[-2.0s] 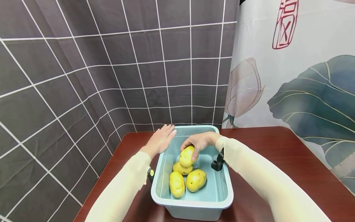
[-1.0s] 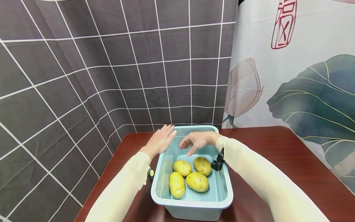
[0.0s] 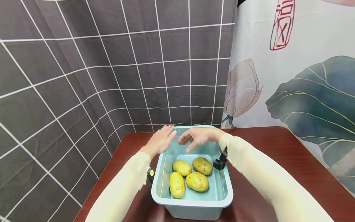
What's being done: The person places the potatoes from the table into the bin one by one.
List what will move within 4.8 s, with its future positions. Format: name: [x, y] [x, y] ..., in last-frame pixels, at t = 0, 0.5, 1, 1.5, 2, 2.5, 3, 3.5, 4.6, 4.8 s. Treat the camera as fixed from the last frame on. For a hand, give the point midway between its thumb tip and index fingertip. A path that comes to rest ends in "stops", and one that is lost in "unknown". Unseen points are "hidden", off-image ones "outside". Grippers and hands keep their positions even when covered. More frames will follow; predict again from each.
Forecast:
yellow potato: hidden [230, 145] [230, 145] [230, 145] [230, 145] [230, 145] [230, 145] [229, 145] [233, 151] [234, 154]
right hand: [184, 148] [195, 140] [209, 136] [226, 135] [235, 138] [236, 138] [232, 139] [229, 140] [232, 147] [233, 150]

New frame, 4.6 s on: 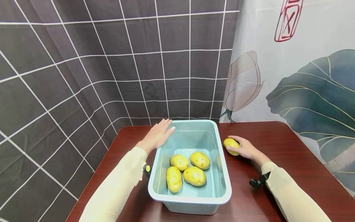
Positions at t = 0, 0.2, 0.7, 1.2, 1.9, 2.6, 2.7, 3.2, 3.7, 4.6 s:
yellow potato: [232, 147] [233, 150] [240, 157] [242, 156] [240, 156] [241, 155] [240, 155] [241, 149] [240, 141] [225, 129]
right hand: [231, 143] [232, 145] [238, 153] [243, 153] [238, 155] [239, 155] [238, 154] [239, 148] [238, 140] [222, 129]

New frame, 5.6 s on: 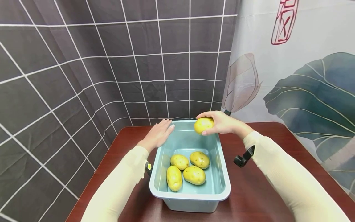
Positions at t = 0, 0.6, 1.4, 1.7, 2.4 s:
yellow potato: [204, 126] [192, 127] [182, 138] [181, 143] [184, 153]
right hand: [201, 127] [190, 128] [180, 138] [180, 144] [183, 155]

